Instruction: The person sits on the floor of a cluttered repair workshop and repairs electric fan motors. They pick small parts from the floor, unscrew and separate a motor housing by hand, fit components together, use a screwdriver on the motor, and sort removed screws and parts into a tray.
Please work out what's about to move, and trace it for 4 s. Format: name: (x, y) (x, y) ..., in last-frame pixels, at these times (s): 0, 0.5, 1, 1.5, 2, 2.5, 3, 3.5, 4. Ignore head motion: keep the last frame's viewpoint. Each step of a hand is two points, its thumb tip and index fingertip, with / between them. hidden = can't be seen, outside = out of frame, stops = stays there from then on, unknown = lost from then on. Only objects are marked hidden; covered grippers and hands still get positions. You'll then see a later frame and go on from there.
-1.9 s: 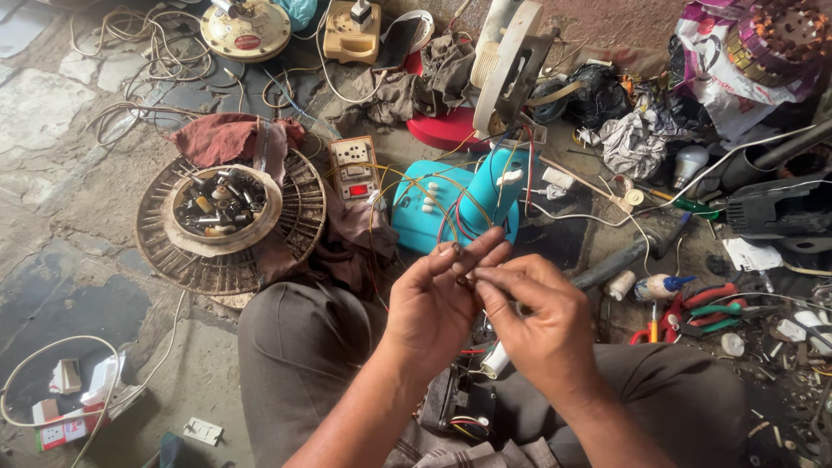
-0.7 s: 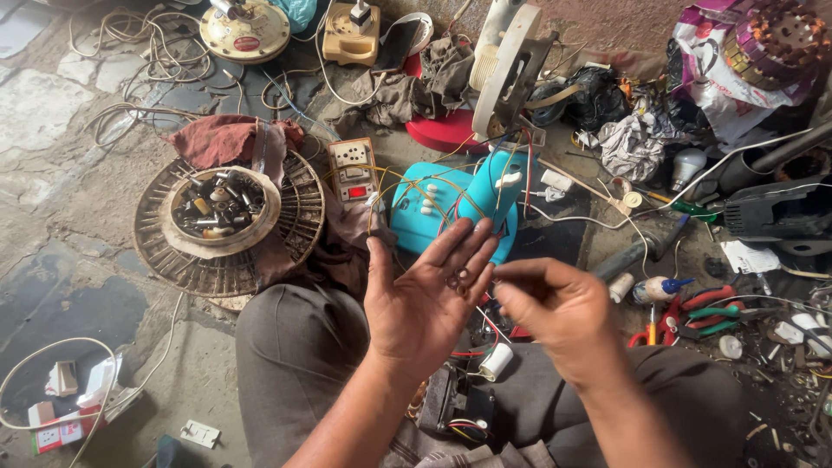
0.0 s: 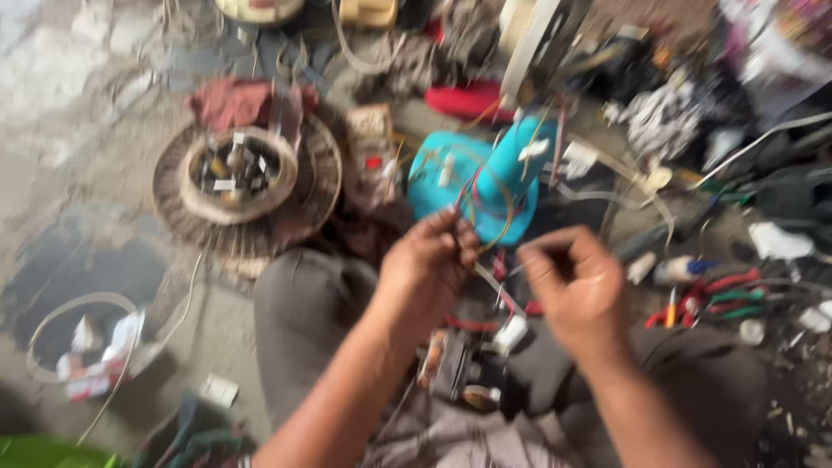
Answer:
fan motor stator housing with wires: (463, 369) (463, 369) (455, 358) (471, 304) (479, 276) (497, 273) (514, 271) (508, 285) (422, 328)
metal rotor with shaft: hidden (416, 354) hidden hidden hidden hidden (509, 255) (482, 249) (375, 215)
left hand: (452, 234)/(455, 209) (391, 345)/(384, 312) (424, 392)/(432, 323) (432, 351)/(439, 266) (441, 329)/(432, 245) (481, 330)/(450, 242) (495, 298)/(479, 234) (374, 175)/(413, 191) (256, 150)/(296, 163)
right hand: (525, 253)/(530, 251) (523, 314)/(515, 304) (455, 411)/(471, 320) (532, 305)/(500, 273) (544, 264)/(512, 243) (518, 275)/(494, 254) (558, 259)/(482, 238) (545, 277)/(471, 244) (438, 317)/(427, 317)

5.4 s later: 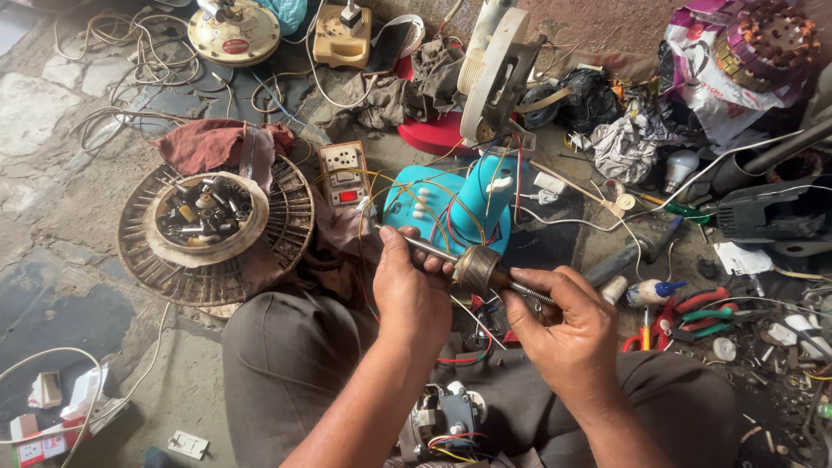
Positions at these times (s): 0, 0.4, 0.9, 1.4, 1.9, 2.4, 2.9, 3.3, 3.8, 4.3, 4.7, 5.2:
metal rotor with shaft: (476, 269) (482, 273) (482, 271) (473, 275) (491, 279) (446, 280) (464, 274) (459, 269) (459, 261) (462, 254) (476, 250) (473, 246)
left hand: (381, 229)/(410, 235) (385, 229)/(415, 236) (383, 223)/(413, 230) (495, 265)/(484, 263) (528, 277)/(503, 267) (461, 302)/(431, 267) (458, 306)/(459, 257) (457, 295)/(462, 248) (466, 268)/(471, 233) (466, 245)/(471, 233) (480, 282)/(487, 227) (483, 274)/(462, 230)
right hand: (509, 296)/(516, 273) (516, 297)/(528, 285) (517, 297)/(531, 285) (517, 306)/(519, 302) (559, 315)/(547, 318) (594, 271)/(589, 268) (596, 258)/(584, 245) (592, 269)/(590, 249) (561, 274)/(564, 254) (531, 289)/(537, 256) (566, 271)/(573, 247) (577, 253)/(555, 222)

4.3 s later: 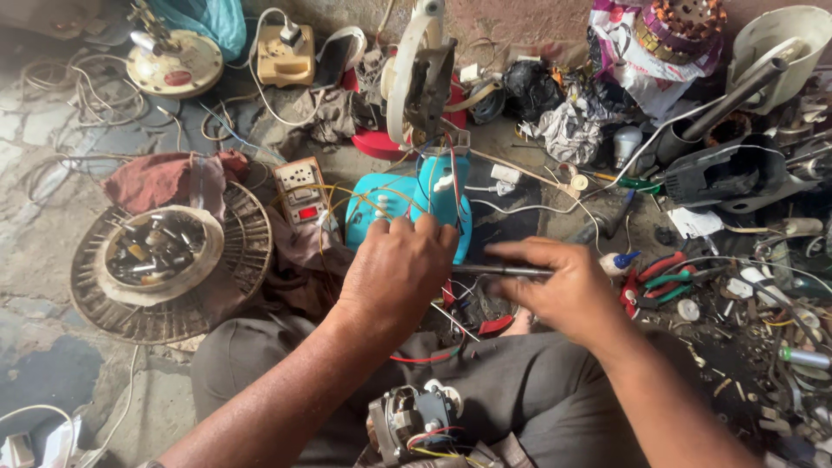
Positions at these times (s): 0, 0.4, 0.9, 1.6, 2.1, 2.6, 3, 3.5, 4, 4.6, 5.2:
metal rotor with shaft: (422, 268) (434, 262) (433, 258) (414, 304) (413, 293) (401, 288) (415, 293) (451, 346) (444, 347) (441, 338) (382, 282)
small dark washers: hidden hidden hidden hidden hidden (445, 297) hidden hidden hidden hidden (421, 288)
left hand: (425, 258)/(428, 245) (443, 292)/(442, 239) (445, 285)/(419, 244) (447, 327)/(422, 299) (401, 255)/(439, 297) (380, 252)/(429, 286) (401, 260)/(441, 290) (476, 372)/(468, 341) (464, 382)/(446, 355) (460, 374)/(452, 349) (364, 255)/(405, 278)
right hand: (495, 292)/(497, 259) (523, 271)/(527, 247) (534, 251)/(511, 223) (535, 285)/(519, 247) (523, 296)/(510, 267) (450, 319)/(455, 289) (482, 286)/(480, 281) (519, 251)/(503, 237) (538, 258)/(515, 249) (507, 294)/(490, 274) (453, 290)/(454, 276)

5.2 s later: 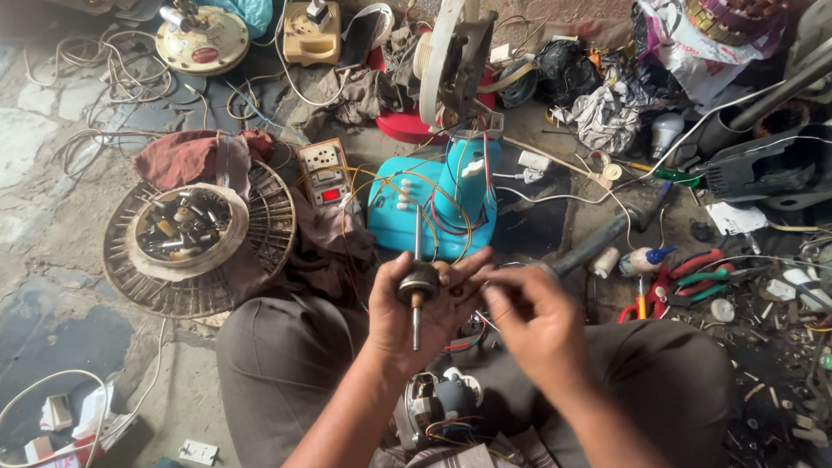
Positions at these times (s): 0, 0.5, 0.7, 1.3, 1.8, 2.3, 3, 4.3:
metal rotor with shaft: (419, 282) (436, 293) (436, 288) (459, 328) (457, 306) (418, 295) (428, 304) (397, 265)
left hand: (402, 254)/(443, 279) (424, 267)/(462, 286) (427, 262)/(462, 278) (482, 354)/(476, 319) (477, 336)/(451, 294) (438, 317)/(416, 281) (440, 331)/(418, 301) (382, 245)/(412, 263)
right hand: (491, 292)/(492, 278) (484, 285)/(487, 279) (492, 286)/(484, 277) (560, 234)/(545, 219) (492, 296)/(487, 286) (517, 276)/(497, 256) (520, 251)/(506, 238) (470, 246)/(461, 246)

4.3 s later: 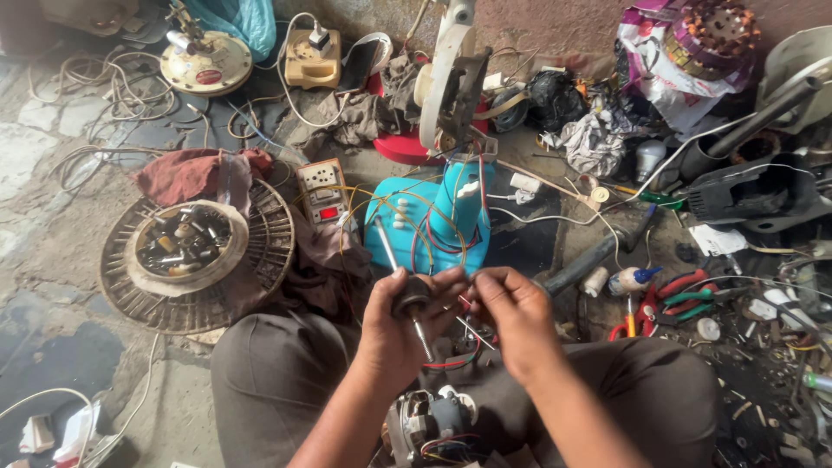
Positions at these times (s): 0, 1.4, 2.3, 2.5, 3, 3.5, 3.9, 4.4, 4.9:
metal rotor with shaft: (410, 295) (460, 257) (438, 231) (432, 227) (435, 226) (428, 219) (428, 219) (409, 206) (310, 121)
left hand: (394, 275)/(425, 293) (165, 233)/(157, 202) (140, 164)/(152, 144) (169, 150)/(182, 148) (166, 140)/(172, 140) (136, 136)/(144, 130) (121, 130)/(134, 129) (84, 131)/(97, 133) (254, 213)/(258, 211)
right hand: (482, 275)/(473, 275) (472, 265)/(457, 251) (446, 241)/(435, 221) (440, 237)/(430, 217) (441, 234)/(432, 213) (434, 229)/(426, 211) (434, 228)/(425, 209) (413, 213)/(406, 194) (326, 123)/(312, 117)

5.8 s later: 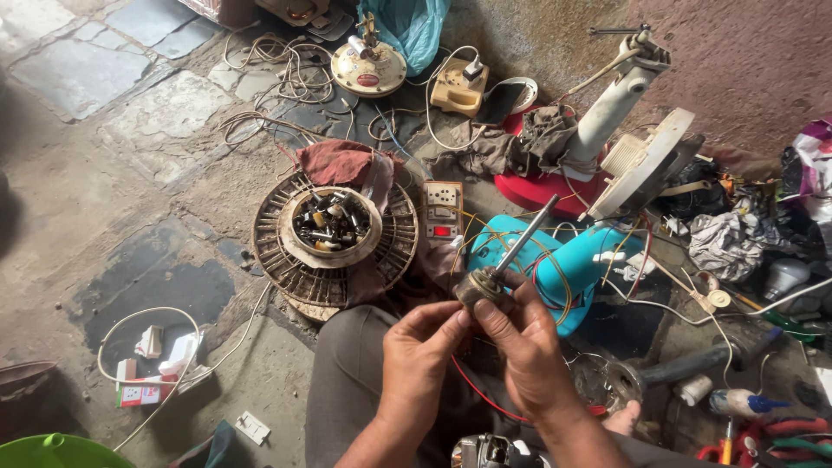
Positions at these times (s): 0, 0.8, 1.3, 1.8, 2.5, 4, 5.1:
metal rotor with shaft: (482, 289) (541, 333) (714, 279) (721, 247) (671, 178) (652, 145) (621, 116)
cream fan head with metal motor cover: (646, 169) (646, 169) (673, 149) (674, 142) (670, 137) (634, 120) (587, 94)
left hand: (462, 317)/(462, 306) (526, 370)/(524, 295) (675, 118)/(668, 111) (681, 104)/(674, 92) (684, 97)/(679, 89) (678, 81)/(665, 58) outside/(451, 390)
right hand: (486, 302)/(490, 274) (545, 352)/(549, 315) (717, 295)/(758, 259) (730, 262)/(777, 222) (684, 191)/(727, 157) (739, 175)/(741, 171) outside/(471, 405)

